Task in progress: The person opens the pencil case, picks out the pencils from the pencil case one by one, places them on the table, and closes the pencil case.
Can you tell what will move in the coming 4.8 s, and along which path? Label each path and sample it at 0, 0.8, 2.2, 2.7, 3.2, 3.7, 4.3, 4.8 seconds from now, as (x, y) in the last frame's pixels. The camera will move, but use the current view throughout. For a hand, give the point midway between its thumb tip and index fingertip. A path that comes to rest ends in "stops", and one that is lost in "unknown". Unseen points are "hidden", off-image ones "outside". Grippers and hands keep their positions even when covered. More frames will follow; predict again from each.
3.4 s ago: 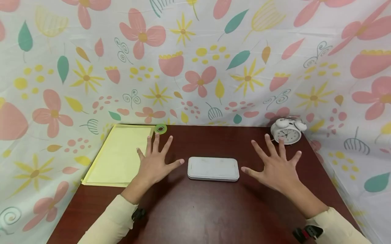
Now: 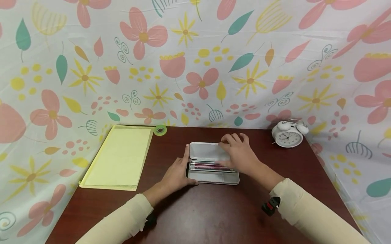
red striped pencil: hidden hidden hidden (214, 160) (250, 157) (267, 163) stops
right hand: (223, 155) (224, 163) (214, 168) (222, 162) (253, 159) (271, 163) (269, 162) (253, 160)

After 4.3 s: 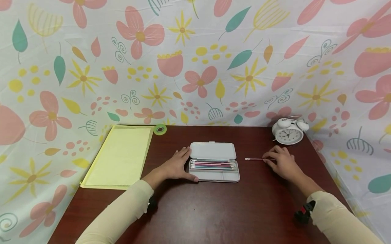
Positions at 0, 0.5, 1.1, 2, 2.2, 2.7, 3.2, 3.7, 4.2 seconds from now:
green striped pencil: hidden hidden (212, 168) (211, 165) (210, 165) (208, 163) (211, 158) (232, 153) (257, 157)
right hand: (270, 160) (253, 158) (234, 162) (234, 163) (231, 162) (213, 162) (215, 159) (233, 155) (258, 158)

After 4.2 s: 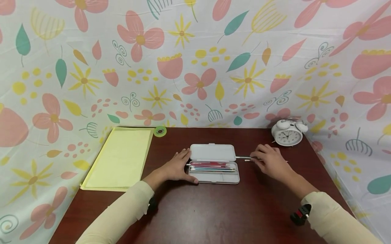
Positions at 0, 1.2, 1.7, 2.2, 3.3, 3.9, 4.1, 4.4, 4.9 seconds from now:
green striped pencil: (257, 158) (266, 162) stops
right hand: (257, 159) (267, 163) (268, 163) (267, 163) (232, 167) (228, 167) (225, 167) (218, 166) (213, 164)

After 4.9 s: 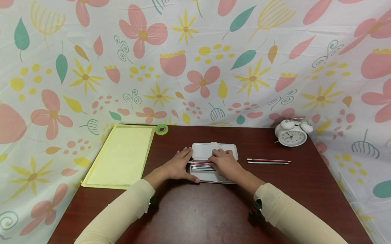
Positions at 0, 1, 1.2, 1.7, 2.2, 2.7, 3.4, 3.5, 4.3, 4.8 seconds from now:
red striped pencil: (210, 163) (213, 160) (213, 160) (219, 160) (240, 157) (261, 158) (271, 165) stops
right hand: (215, 164) (217, 163) (216, 164) (223, 162) (242, 158) (263, 160) (272, 165) stops

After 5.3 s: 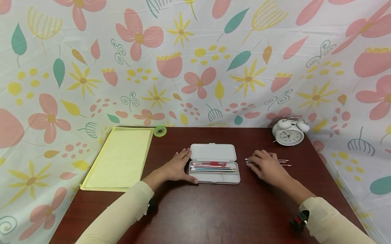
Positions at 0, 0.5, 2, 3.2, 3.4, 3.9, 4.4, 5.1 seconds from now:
red striped pencil: hidden hidden (212, 166) (214, 161) (221, 160) (235, 158) (252, 158) (269, 165)
right hand: (254, 164) (236, 169) (224, 167) (214, 164) (218, 163) (232, 161) (251, 160) (268, 166)

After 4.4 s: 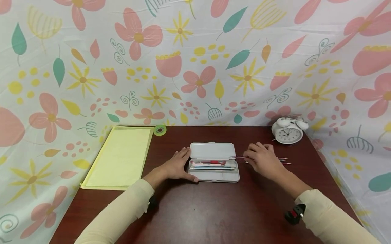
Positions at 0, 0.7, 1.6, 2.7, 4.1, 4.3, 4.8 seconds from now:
red striped pencil: (251, 157) (268, 164) stops
right hand: (251, 158) (267, 165) (267, 165) (264, 165) (232, 168) (232, 168) (224, 168)

